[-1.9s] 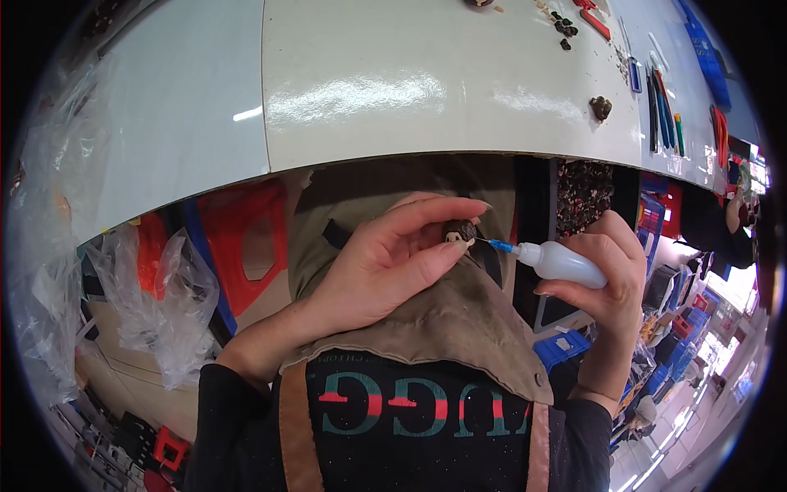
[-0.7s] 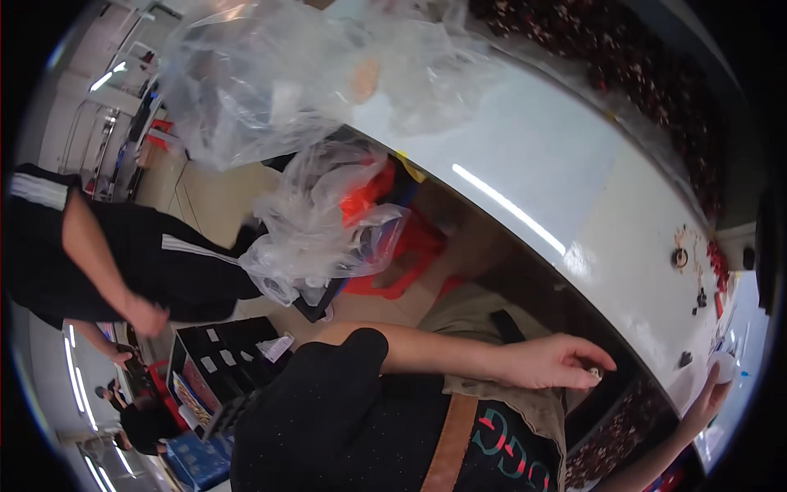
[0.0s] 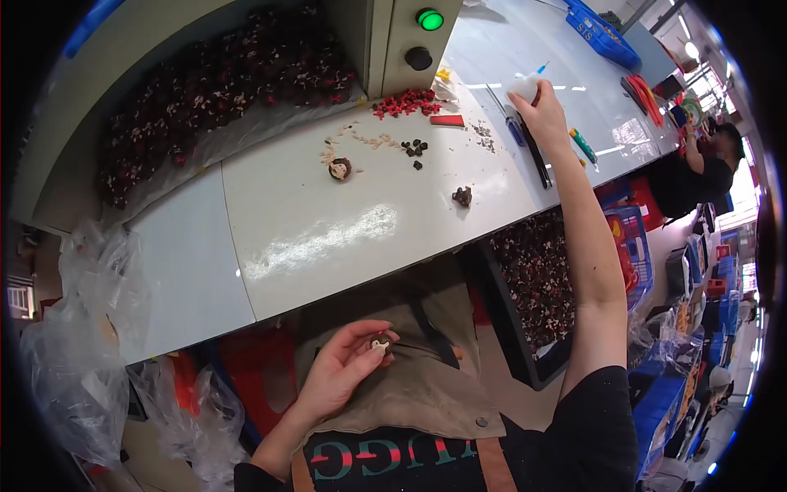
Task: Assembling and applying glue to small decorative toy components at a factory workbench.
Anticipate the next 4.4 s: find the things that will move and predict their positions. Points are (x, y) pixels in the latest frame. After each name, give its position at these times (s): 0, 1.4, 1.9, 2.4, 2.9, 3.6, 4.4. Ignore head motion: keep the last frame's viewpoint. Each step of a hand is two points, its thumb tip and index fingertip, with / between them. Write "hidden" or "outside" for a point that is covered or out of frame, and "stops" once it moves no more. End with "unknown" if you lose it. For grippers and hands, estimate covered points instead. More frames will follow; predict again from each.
brown-haired doll head with red bow: (381, 344) (391, 377) (392, 380) (393, 381) (391, 381) (380, 382) (362, 373)
left hand: (376, 350)/(385, 325) (393, 394)/(385, 361) (394, 394)/(386, 364) (395, 395)/(386, 365) (393, 394)/(383, 367) (383, 391)/(369, 367) (354, 378)/(339, 353)
right hand: (511, 92)/(531, 87) (406, 389)/(405, 365) (405, 390)/(406, 368) (405, 390)/(405, 371) (403, 389)/(404, 369) (390, 391)/(391, 372) (375, 391)/(382, 376)

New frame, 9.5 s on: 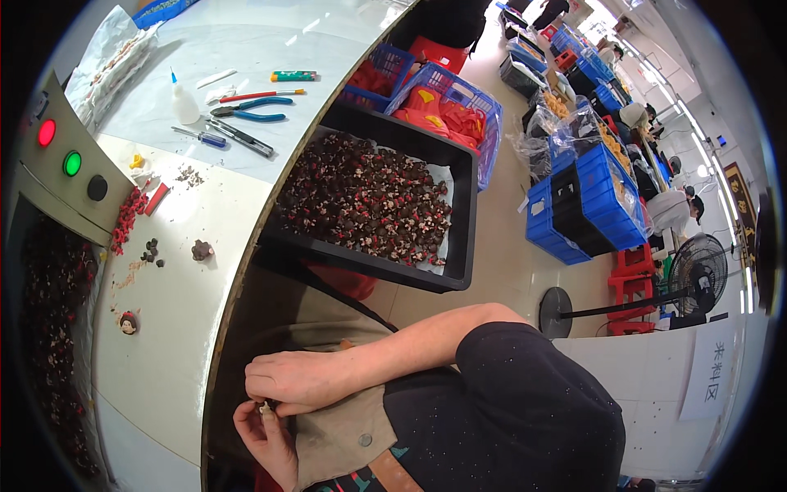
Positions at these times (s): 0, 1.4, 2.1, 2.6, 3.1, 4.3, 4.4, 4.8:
brown-haired doll head with red bow: (263, 406) (267, 405) (271, 401) (271, 403) (271, 401) (282, 401) stops
right hand: (281, 412)/(266, 397) (284, 411)/(270, 394) (289, 406)/(274, 390) (289, 407)/(275, 392) (289, 407)/(275, 392) (300, 398)/(284, 382) (298, 397)/(283, 382) (296, 392)/(282, 380)

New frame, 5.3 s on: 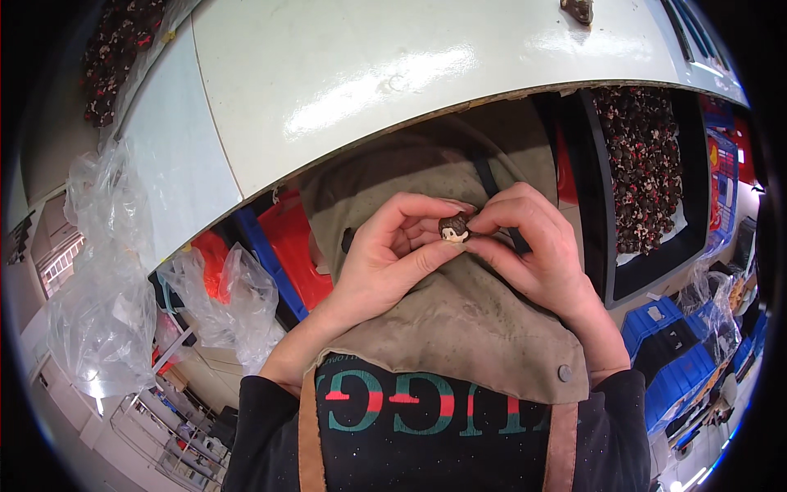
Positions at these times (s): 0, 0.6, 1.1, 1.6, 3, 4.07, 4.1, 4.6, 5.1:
brown-haired doll head with red bow: (455, 228) (459, 216) (455, 212) (450, 219) (451, 212) (482, 168) (490, 159) (532, 22) outside
small dark brown toy body: (577, 9) (577, 9) (577, 9) (577, 9) (577, 9) (577, 9) (577, 9) (577, 9) outside
left hand: (449, 246)/(450, 208) (449, 234)/(454, 197) (444, 232)/(448, 195) stops
right hand: (474, 244)/(485, 227) (473, 228)/(490, 211) (478, 225)/(483, 209) (483, 223)/(476, 207) (468, 228)/(466, 195) (451, 214)/(450, 142) (456, 202)/(461, 127) (521, 23)/outside outside

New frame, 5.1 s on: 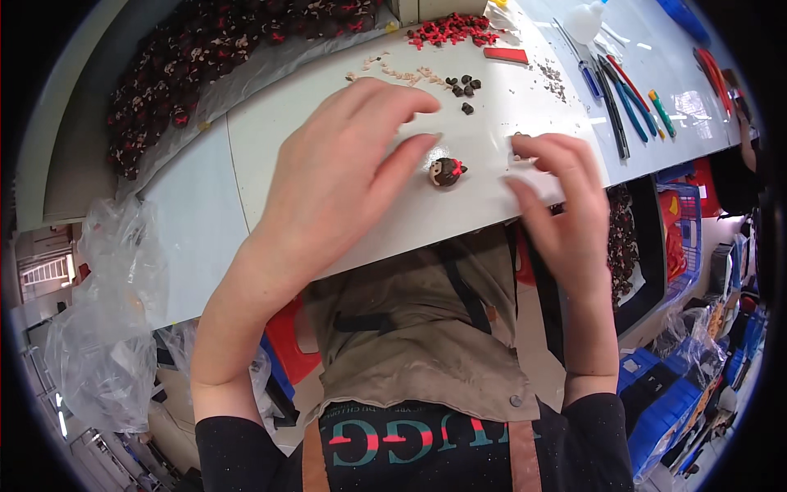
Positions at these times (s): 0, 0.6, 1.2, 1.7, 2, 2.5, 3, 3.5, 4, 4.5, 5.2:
brown-haired doll head with red bow: (342, 122) (342, 122) (342, 122) (342, 122) (342, 122) (342, 122) (342, 122) (349, 184) (355, 220) (355, 229) (317, 275)
small dark brown toy body: (520, 145) (473, 202) (310, 227) (301, 234) (300, 233) (285, 143) (298, 146) (298, 146) (298, 146) (298, 146) (298, 153)
left hand: (411, 138)/(419, 108) (437, 239)/(446, 189) (239, 250)/(257, 224) (263, 265)/(264, 230) (273, 262)/(273, 223) (281, 162)/(279, 136) (323, 146)/(317, 105) (336, 209)/(333, 170) (347, 243)/(335, 207) (355, 251)/(343, 219) (279, 292)/(295, 254)
right hand: (515, 184)/(517, 144) (459, 242)/(463, 205) (452, 215)/(443, 197) (482, 187)/(481, 169) (486, 185)/(487, 168) (491, 179)/(494, 164) (489, 173)/(493, 159) (492, 173)/(495, 163) (479, 178)/(481, 168) (481, 181)/(485, 172) (290, 168)/(267, 150)

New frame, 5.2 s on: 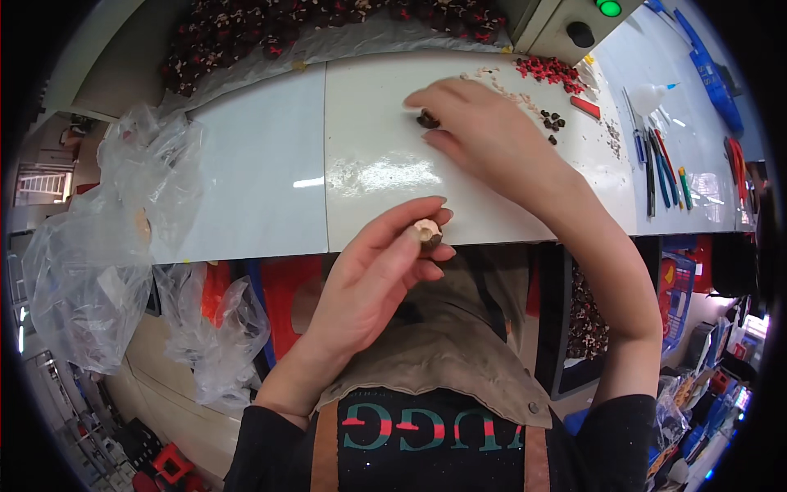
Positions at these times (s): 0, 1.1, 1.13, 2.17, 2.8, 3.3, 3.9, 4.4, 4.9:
white glue bottle with blue nozzle: (648, 98) (661, 113) (662, 114) (562, 333) (558, 332) (557, 333) (555, 334) (557, 336) hidden
brown-haired doll head with red bow: (425, 235) (482, 282) (480, 282) (485, 293) (487, 298) stops
small dark brown toy body: (428, 118) (503, 146) stops
left hand: (416, 235)/(430, 205) (461, 278)/(489, 266) (459, 278)/(486, 268) (459, 297)/(480, 274) (469, 305)/(485, 281) unknown
right hand: (445, 126)/(431, 100) (645, 109)/(659, 111) (646, 109)/(660, 112) (542, 365)/(584, 317) (537, 360)/(574, 318) unknown

